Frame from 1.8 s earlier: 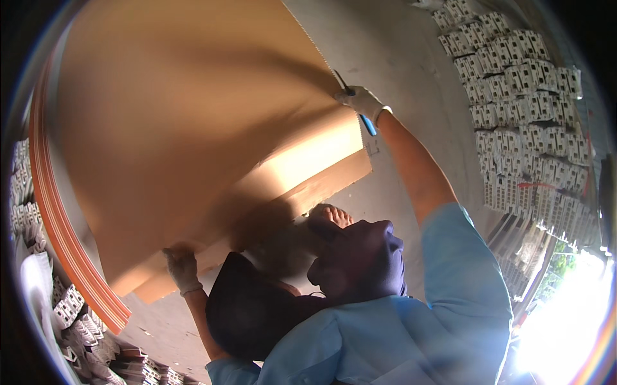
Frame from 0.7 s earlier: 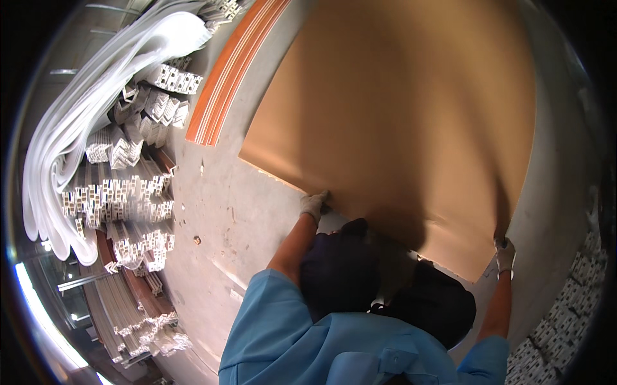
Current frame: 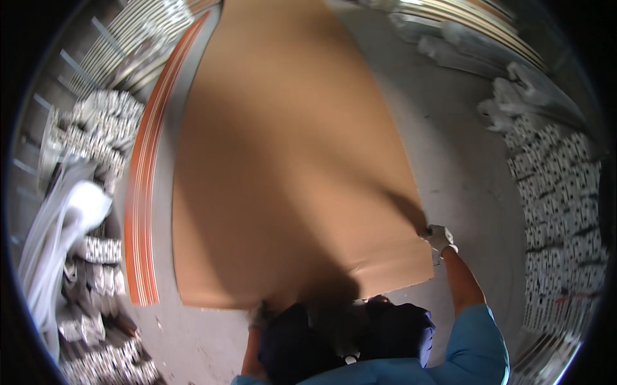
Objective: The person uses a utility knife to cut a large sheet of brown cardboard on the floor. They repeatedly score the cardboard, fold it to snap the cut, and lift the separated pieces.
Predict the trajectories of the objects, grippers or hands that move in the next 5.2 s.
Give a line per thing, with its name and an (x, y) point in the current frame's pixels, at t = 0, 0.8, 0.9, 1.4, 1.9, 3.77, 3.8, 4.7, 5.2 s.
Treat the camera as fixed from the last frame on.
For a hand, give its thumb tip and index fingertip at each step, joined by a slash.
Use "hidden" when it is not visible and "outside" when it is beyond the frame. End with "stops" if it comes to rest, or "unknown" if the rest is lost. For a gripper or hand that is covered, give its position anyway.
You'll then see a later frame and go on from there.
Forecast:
large brown cardboard sheet: (284, 135) (298, 152) (302, 172) (306, 184) (305, 158) (291, 93) stops
blue-handled utility knife: (429, 234) (429, 237) (429, 235) (426, 241) (426, 241) (541, 185) (540, 167) outside outside
left hand: (271, 305)/(267, 300) (273, 313)/(261, 302) (268, 310)/(260, 303) (253, 308)/(259, 313) (248, 308)/(247, 311) unknown
right hand: (422, 234)/(428, 231) (419, 238)/(425, 233) (419, 237)/(424, 235) (418, 241)/(425, 240) (415, 239)/(423, 242) (521, 182)/(524, 187) (515, 157)/(518, 163) outside outside

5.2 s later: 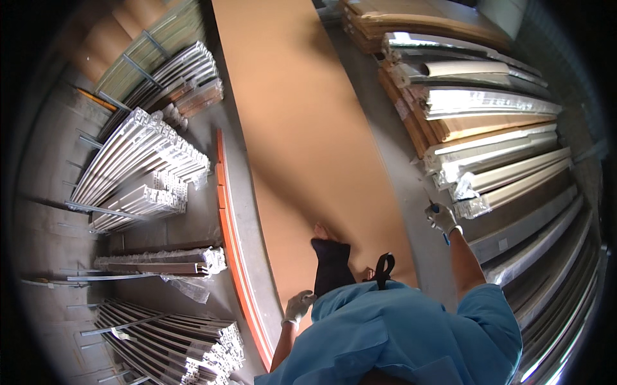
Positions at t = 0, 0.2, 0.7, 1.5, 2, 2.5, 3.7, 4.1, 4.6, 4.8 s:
large brown cardboard sheet: (318, 183) (318, 183) (318, 183) (318, 183) (318, 183) (289, 97) (286, 70) (286, 92) (293, 108) (297, 115)
blue-handled utility knife: (437, 213) (421, 209) (399, 188) (351, 106) (373, 100) (359, 78) (382, 80) (379, 80) (368, 75) (370, 74)
left hand: (315, 296)/(311, 291) (291, 258)/(287, 254) (272, 149)/(272, 150) (279, 121)/(282, 121) (252, 143)/(250, 149) (232, 112)/(224, 118) (212, 121)/(209, 120) (222, 110)/(215, 111) (280, 137)/(272, 133) (281, 138)/(273, 134)
right hand: (425, 214)/(426, 214) (409, 203)/(410, 206) (391, 186)/(393, 190) (328, 108)/(332, 109) (367, 99)/(368, 102) (351, 69)/(356, 69) (377, 79)/(380, 77) (373, 69)/(375, 69) (359, 67)/(365, 67) (362, 69)/(365, 68)

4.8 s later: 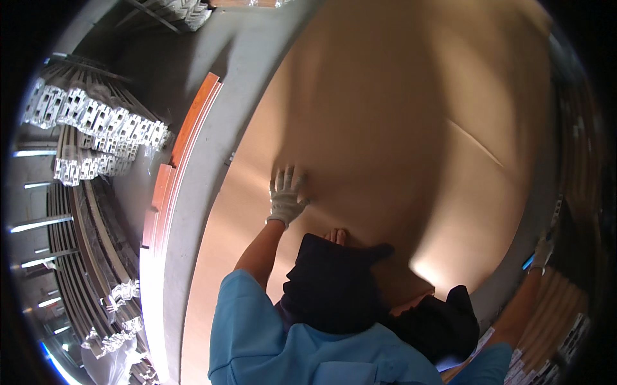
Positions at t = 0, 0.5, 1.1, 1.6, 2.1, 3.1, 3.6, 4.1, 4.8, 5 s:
large brown cardboard sheet: (381, 173) (396, 182) (396, 173) (395, 177) (393, 178) (391, 179) (387, 188) (362, 196) (343, 185) (345, 187)
blue-handled utility knife: (539, 250) (474, 300) (467, 296) (468, 297) (469, 297) (466, 300) (465, 301) (496, 239) (251, 173) (248, 172)
left hand: (308, 196)/(300, 172) (235, 141)/(227, 137) (219, 146)/(214, 143) (224, 143)/(215, 152) (220, 145)/(213, 149) (230, 156)/(220, 152) (226, 156)/(217, 153) (227, 165)/(226, 159) (242, 162)/(239, 162) (240, 163)/(240, 161)
right hand: (543, 229)/(546, 228) (477, 285)/(475, 285) (468, 282)/(465, 292) (470, 281)/(465, 293) (474, 281)/(467, 295) (467, 286)/(463, 299) (467, 287)/(464, 300) (480, 228)/(483, 219) (260, 183)/(254, 167) (259, 181)/(250, 166)

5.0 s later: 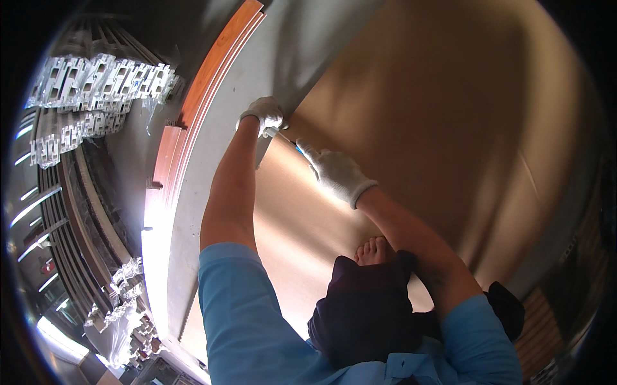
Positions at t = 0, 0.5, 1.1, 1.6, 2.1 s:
large brown cardboard sheet: (400, 173) (402, 179) (387, 199) (404, 190) (404, 190)
blue-handled utility knife: (300, 149) (317, 164) (403, 241) (432, 267) (466, 297)
left hand: (280, 126)/(279, 121) (276, 125)/(272, 123) (260, 115)/(258, 117) (380, 214)/(391, 200) (372, 212)/(381, 193)
right hand: (316, 165)/(304, 141) (337, 179)/(320, 157) (412, 257)/(402, 232) (436, 279)/(428, 261) (470, 303)/(460, 289)

